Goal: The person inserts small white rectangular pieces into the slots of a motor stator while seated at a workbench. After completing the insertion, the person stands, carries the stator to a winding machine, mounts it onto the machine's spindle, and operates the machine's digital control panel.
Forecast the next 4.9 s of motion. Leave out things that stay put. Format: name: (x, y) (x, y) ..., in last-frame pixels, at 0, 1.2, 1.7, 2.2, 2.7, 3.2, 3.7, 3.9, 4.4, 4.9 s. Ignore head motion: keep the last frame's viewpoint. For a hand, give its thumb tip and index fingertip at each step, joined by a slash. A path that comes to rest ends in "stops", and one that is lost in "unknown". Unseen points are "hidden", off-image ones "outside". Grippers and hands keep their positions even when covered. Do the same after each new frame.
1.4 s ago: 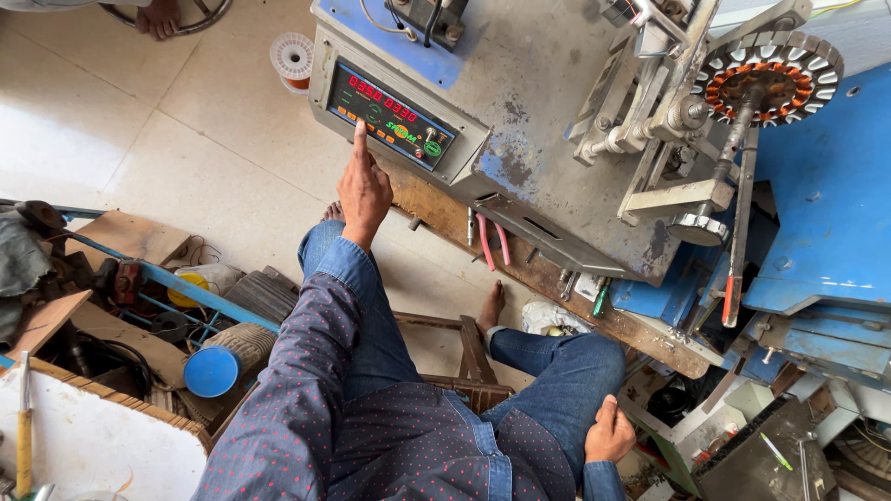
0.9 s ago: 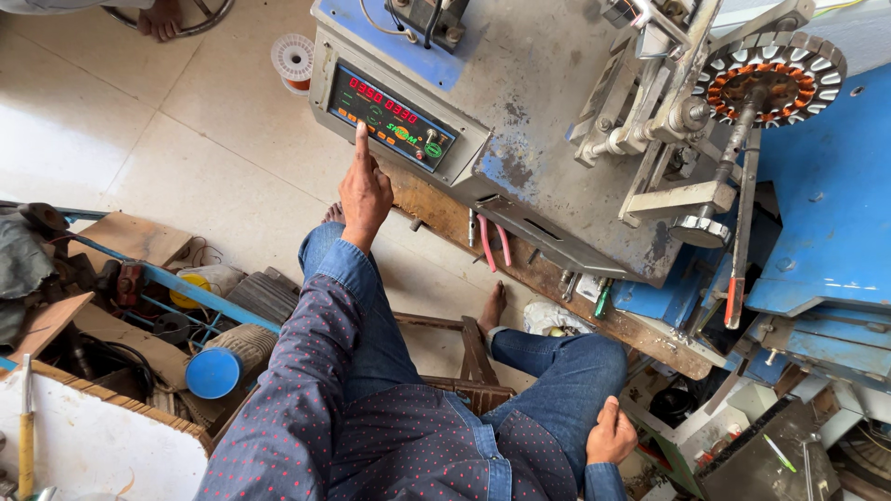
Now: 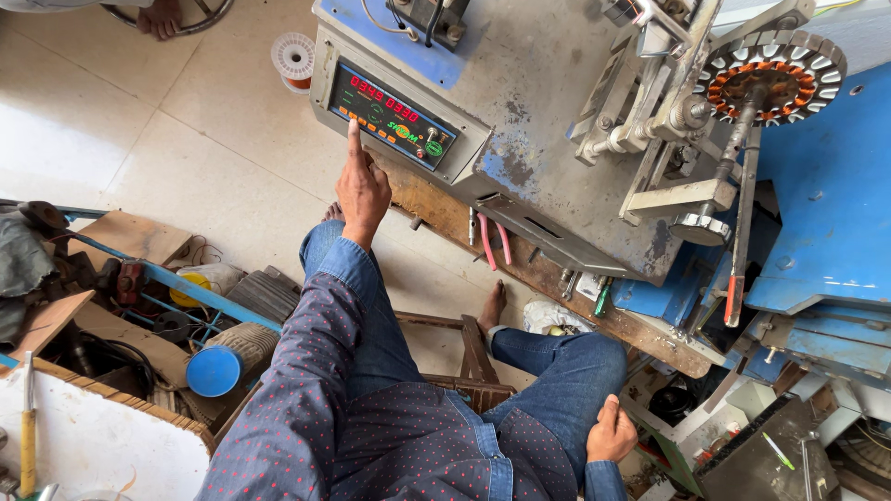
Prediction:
left hand: (368, 173)/(345, 124) (366, 170)/(345, 119) (364, 170)/(346, 119) (365, 166)/(346, 119) (366, 167)/(345, 118) (365, 170)/(346, 118) (367, 171)/(345, 119) (368, 171)/(345, 121) (551, 299)/(579, 272) outside
right hand: (612, 393)/(599, 411) (614, 392)/(599, 411) (612, 393)/(600, 410) (613, 393)/(600, 409) (612, 394)/(599, 410) (613, 393)/(599, 411) (613, 393)/(599, 411) (613, 393)/(598, 411) (613, 387)/(600, 405) (643, 408)/(632, 411)

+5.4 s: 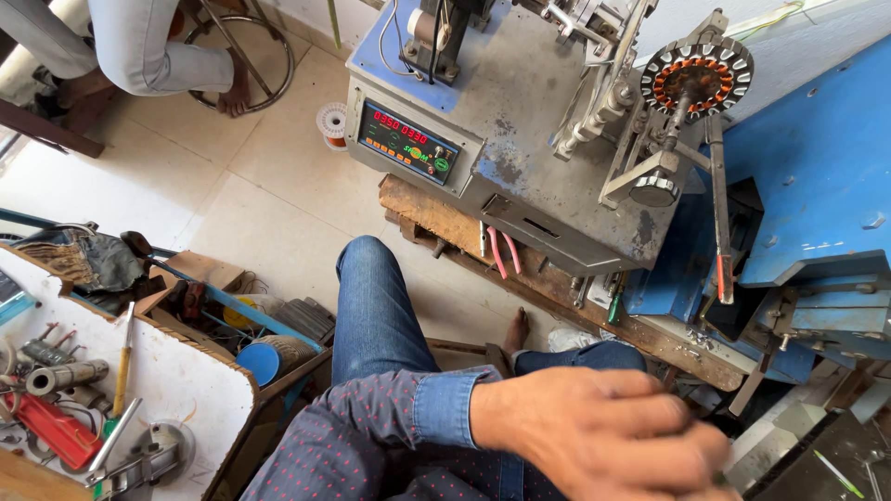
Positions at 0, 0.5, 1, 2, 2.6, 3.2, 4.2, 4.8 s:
left hand: (665, 466)/(709, 453) (508, 338)/(509, 320) (491, 332)/(485, 320) (493, 333)/(488, 320) (493, 335)/(486, 321) (488, 340)/(481, 328) (492, 349)/(484, 338) (493, 309)/(485, 309)
right hand: (667, 416)/(654, 409) (631, 389)/(618, 410) (632, 394)/(618, 415) (632, 394)/(619, 415) (632, 394)/(619, 415) (630, 406)/(617, 422) (661, 238)/(657, 244) (648, 200)/(647, 211)

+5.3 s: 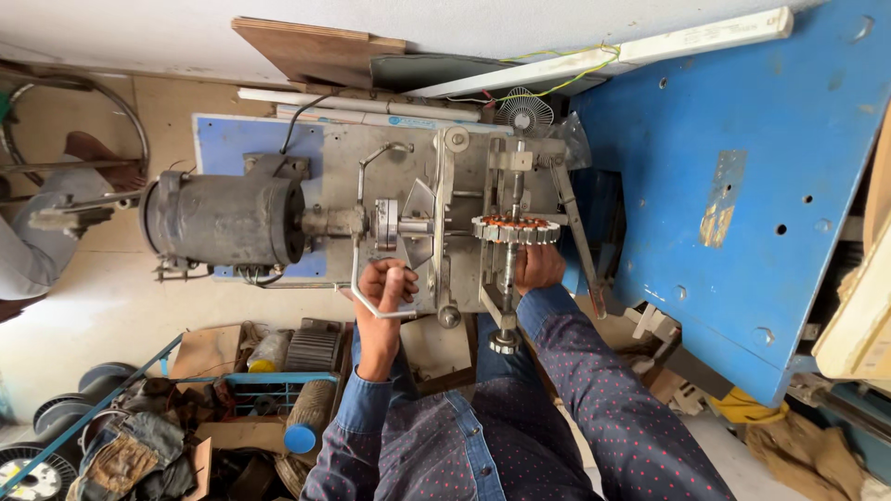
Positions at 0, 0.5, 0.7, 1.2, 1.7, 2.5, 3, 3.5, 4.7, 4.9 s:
left hand: (395, 269)/(402, 265) (413, 247)/(422, 251) (409, 254)/(418, 253) (536, 386)/(529, 375) (577, 293)/(555, 255) (524, 238)/(522, 241) (553, 259)/(531, 264) (594, 402)/(600, 391) (497, 207)/(501, 182) (502, 203)/(507, 180)
right hand: (517, 237)/(520, 234) (514, 238)/(517, 239) (515, 239)/(518, 240) (522, 235)/(524, 238) (623, 256)/(595, 255) (645, 260)/(591, 257) (637, 263)/(590, 262) (599, 269)/(570, 266) (600, 252)/(567, 243) (602, 250)/(568, 242)

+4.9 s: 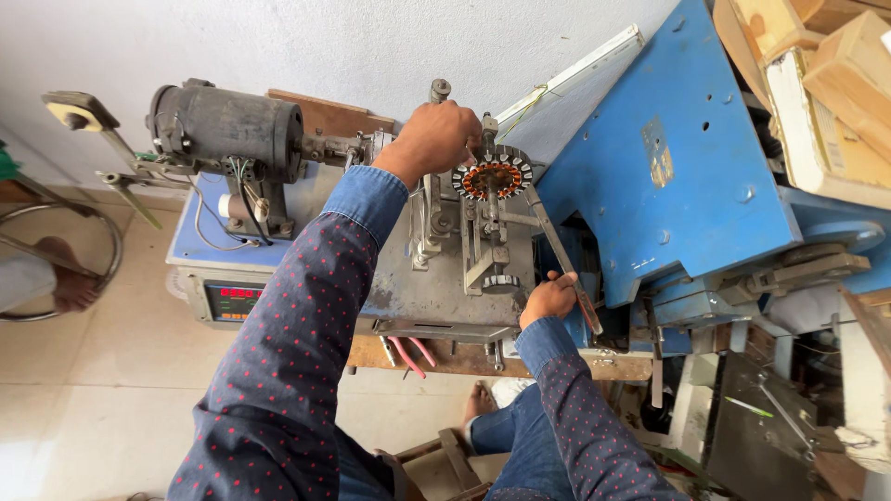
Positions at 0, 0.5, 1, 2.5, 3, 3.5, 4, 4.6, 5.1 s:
left hand: (477, 164)/(479, 143) (482, 159)/(489, 143) (480, 153)/(484, 135) (464, 162)/(468, 142) (465, 161)/(469, 142) (462, 159)/(464, 142) (466, 156)/(470, 139) (461, 157)/(469, 139) (457, 160)/(467, 140)
right hand: (576, 273)/(544, 279) (581, 273)/(548, 277) (575, 273)/(541, 277) (568, 272)/(527, 281) (565, 271)/(525, 280) (555, 266)/(523, 277) (551, 263)/(522, 270) stops

